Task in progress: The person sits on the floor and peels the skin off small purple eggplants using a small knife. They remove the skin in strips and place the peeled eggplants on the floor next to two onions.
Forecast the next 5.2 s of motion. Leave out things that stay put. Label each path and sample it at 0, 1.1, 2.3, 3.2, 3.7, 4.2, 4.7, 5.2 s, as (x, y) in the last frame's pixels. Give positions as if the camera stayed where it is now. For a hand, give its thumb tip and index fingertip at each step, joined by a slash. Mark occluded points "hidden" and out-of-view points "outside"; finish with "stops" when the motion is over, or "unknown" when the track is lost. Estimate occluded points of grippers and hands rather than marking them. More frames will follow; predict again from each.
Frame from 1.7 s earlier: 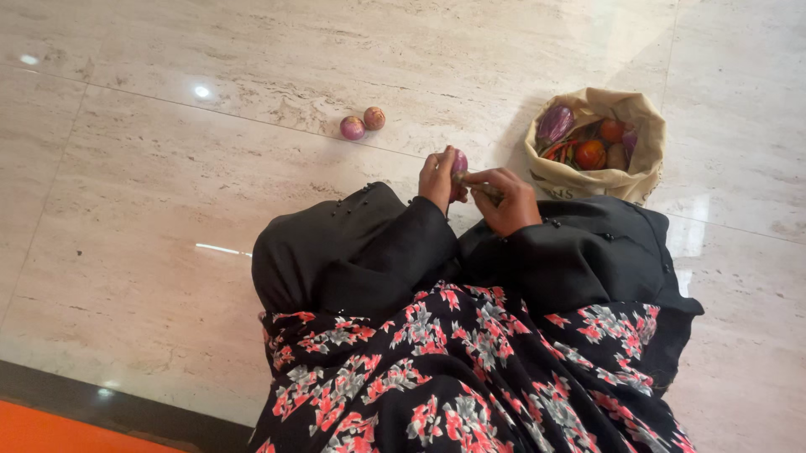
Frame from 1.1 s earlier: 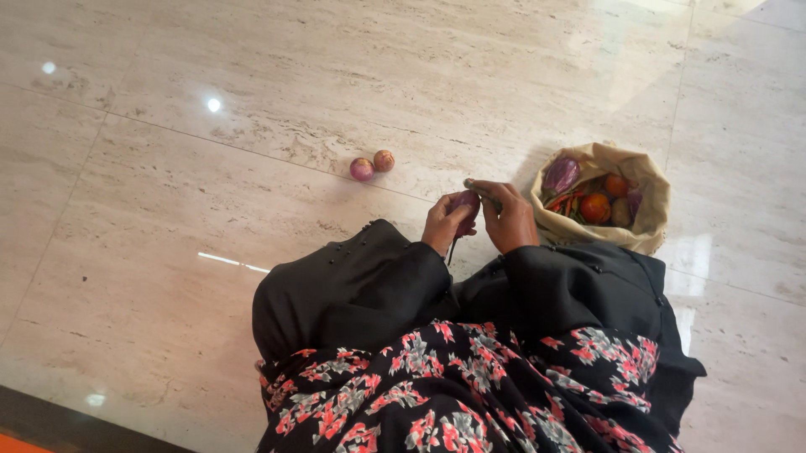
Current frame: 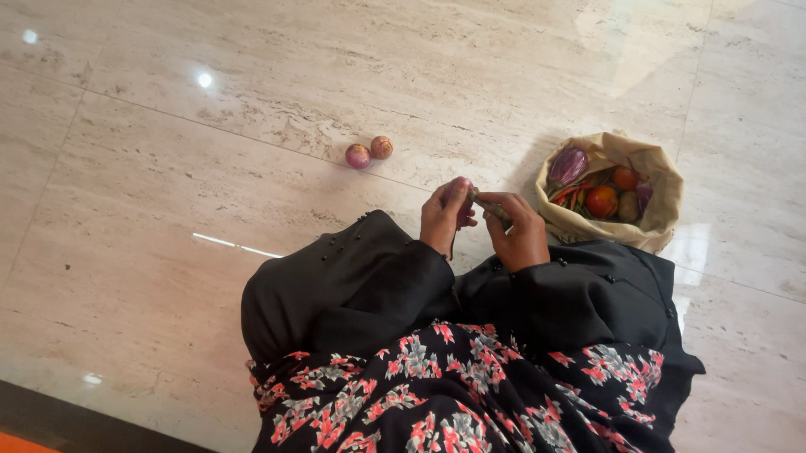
small purple striped eggplant: (458, 198) (463, 194) (472, 203) (458, 203) (477, 212) (456, 194) (470, 207) (470, 206)
small dark knife: (492, 208) (485, 215) (507, 209) (474, 233) (508, 204) (483, 224) (506, 205) (501, 211)
left hand: (462, 184)/(468, 183) (468, 185)/(469, 188) (488, 199)/(485, 199) (458, 186)/(457, 183) (494, 207)/(491, 200) (472, 189)/(455, 171) (486, 201)/(481, 194) (481, 193)/(478, 182)
right hand: (489, 215)/(483, 196) (490, 222)/(477, 206) (513, 213)/(502, 195) (484, 239)/(468, 226) (509, 214)/(511, 196) (494, 231)/(482, 218) (513, 211)/(509, 194) (496, 217)/(498, 200)

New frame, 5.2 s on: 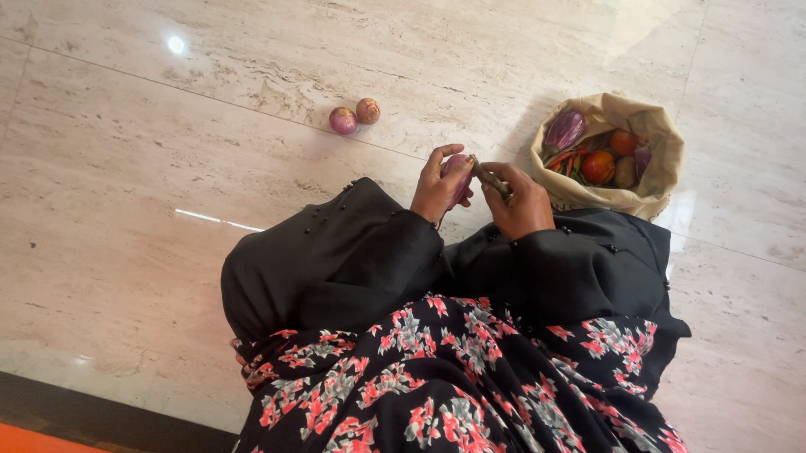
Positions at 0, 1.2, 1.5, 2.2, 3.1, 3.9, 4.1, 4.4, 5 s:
small purple striped eggplant: (457, 174) (469, 188) (445, 167) (444, 162) (407, 54) (416, 21) (392, 59) stops
small dark knife: (490, 179) (496, 171) (478, 183) (483, 180) (491, 171) (488, 156) (484, 153) (539, 133) hidden
left hand: (469, 160)/(465, 148) (473, 165)/(467, 149) (455, 151)/(441, 139) (463, 155)/(446, 134) (416, 72)/(401, 29) (434, 24)/outside (469, 70)/(461, 29) (490, 250)/(486, 216) (411, 264)/(418, 257)
right hand: (485, 185)/(486, 167) (498, 177)/(497, 160) (481, 192)/(477, 174) (488, 189)/(485, 170) (499, 183)/(496, 168) (496, 167)/(492, 152) (493, 163)/(491, 148) (538, 138)/(536, 112) (535, 127)/(544, 113)

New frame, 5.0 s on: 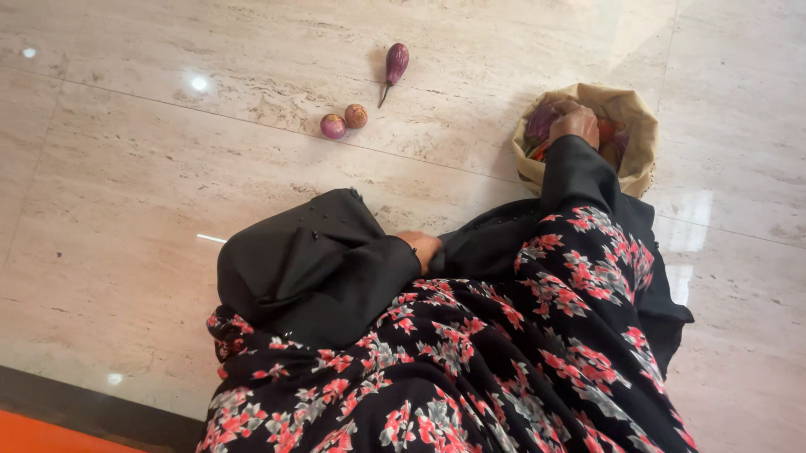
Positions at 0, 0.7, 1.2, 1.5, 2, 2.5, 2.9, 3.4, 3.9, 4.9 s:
small purple striped eggplant: (540, 122) (542, 120) (530, 124) (542, 115) (526, 122) (466, 146) (396, 181) (432, 219) (408, 212) (432, 220)
small dark knife: hidden hidden hidden (599, 78) (585, 85) (540, 94) (496, 159) (499, 178) (481, 199) (478, 177)
left hand: (426, 262)/(433, 255) (470, 235)/(465, 230) (457, 226)/(451, 229) (460, 223)/(455, 230) (464, 220)/(457, 223) (475, 189)/(462, 147) (454, 176)/(436, 146) (456, 180)/(463, 175) (460, 171)/(449, 161) (444, 164)/(456, 167)
right hand: (553, 115)/(564, 99) (528, 122)/(576, 96) (527, 113)/(565, 89) (539, 103)/(571, 82) (531, 106)/(556, 87) (496, 123)/(518, 98) (489, 164)/(484, 132) (498, 179)/(495, 166) (471, 200)/(474, 188) (479, 182)/(477, 164)

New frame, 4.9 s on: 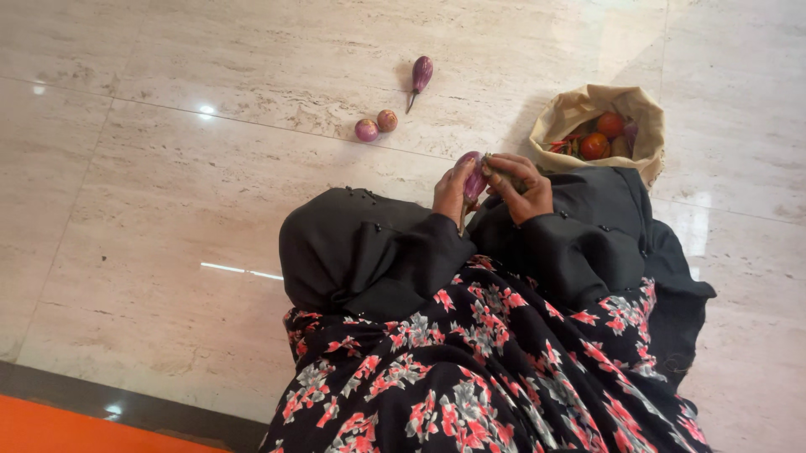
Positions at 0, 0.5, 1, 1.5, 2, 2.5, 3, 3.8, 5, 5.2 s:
small purple striped eggplant: (472, 176) (473, 182) (442, 158) (471, 193) (457, 184) (473, 195) (455, 182) (459, 182) (465, 183) (478, 191)
small dark knife: (496, 172) (496, 172) (466, 191) (499, 179) (491, 198) (504, 180) (491, 193) (487, 201) (501, 195) (511, 182)
left hand: (463, 163)/(474, 168) (462, 162)/(476, 168) (450, 144)/(438, 150) (463, 172)/(475, 182) (458, 171)/(459, 178) (464, 174)/(474, 175) (467, 174)/(450, 173) (466, 170)/(455, 169) (470, 173)/(466, 178) (475, 174)/(484, 184)
right hand: (498, 176)/(495, 161) (489, 179)/(485, 162) (474, 198)/(460, 182) (499, 185)/(487, 169) (500, 203)/(490, 187) (505, 187)/(495, 171) (498, 196)/(485, 185) (494, 203)/(481, 192) (501, 197)/(492, 184) (511, 187)/(503, 172)

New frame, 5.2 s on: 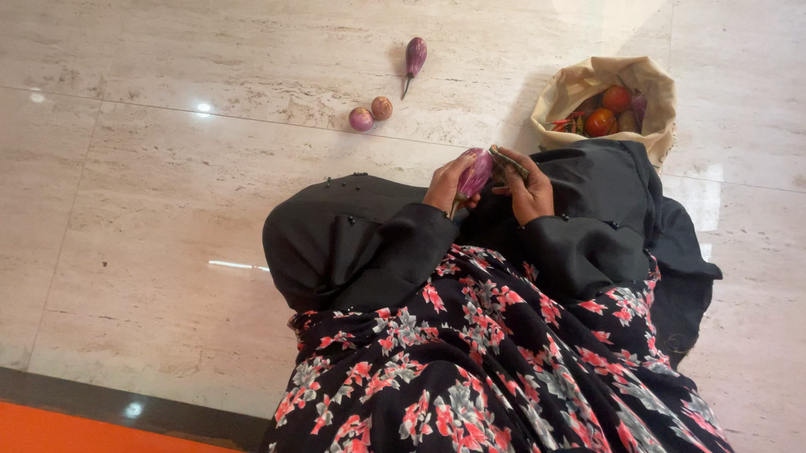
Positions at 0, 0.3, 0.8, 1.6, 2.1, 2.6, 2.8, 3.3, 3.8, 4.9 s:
small purple striped eggplant: (475, 174) (473, 176) (459, 164) (471, 170) (464, 166) (470, 170) (474, 177) (468, 173) (467, 172) (460, 167)
small dark knife: (509, 162) (500, 164) (494, 177) (512, 164) (498, 175) (494, 180) (513, 165) (505, 171) (489, 184) (482, 193)
left hand: (469, 156)/(481, 165) (464, 156)/(476, 157) (452, 148)/(454, 148) (476, 153)/(473, 155) (462, 149)/(467, 153) (471, 154)/(472, 160) (469, 155)/(482, 166) (458, 150)/(472, 151) (457, 147)/(469, 146) (461, 147)/(461, 152)
right hand: (508, 168)/(500, 152) (501, 172)/(493, 154) (502, 178)/(492, 171) (507, 172)/(508, 151) (498, 182)/(491, 166) (499, 185)/(488, 173) (514, 171)/(509, 154) (502, 176)/(498, 162) (494, 189)/(485, 178) (488, 197)/(477, 189)

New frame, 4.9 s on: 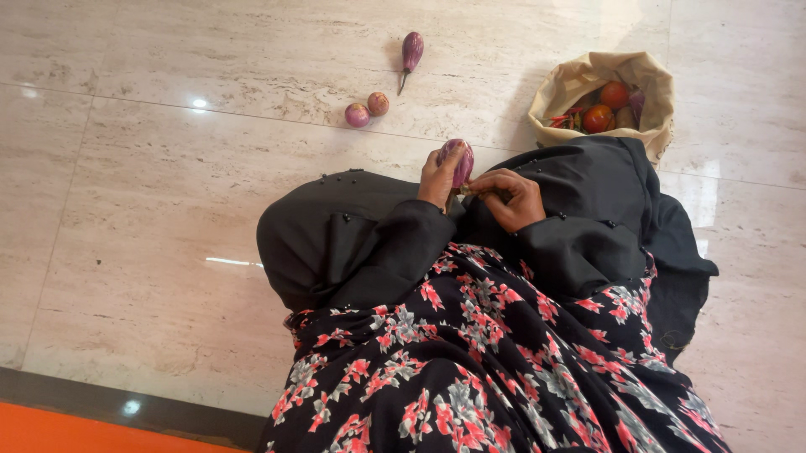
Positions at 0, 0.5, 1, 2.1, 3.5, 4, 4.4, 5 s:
small purple striped eggplant: (458, 164) (467, 170) (463, 166) (462, 165) (462, 162) (472, 168) (479, 178) (461, 163)
small dark knife: (481, 190) (504, 167) (480, 188) (493, 174) (493, 175) (497, 173) (515, 157) (488, 178)
left hand: (460, 144)/(460, 149) (462, 148)/(475, 152) (453, 146)/(462, 143) (459, 147)/(463, 150) (470, 147)/(462, 150) (472, 152)/(474, 157) (476, 156)/(488, 159) (456, 142)/(463, 147)
right hand: (487, 194)/(476, 186) (506, 172)/(500, 159) (487, 191)/(478, 180) (494, 179)/(487, 167) (497, 181)/(488, 168) (502, 177)/(495, 165) (516, 165)/(515, 145) (495, 183)/(486, 171)

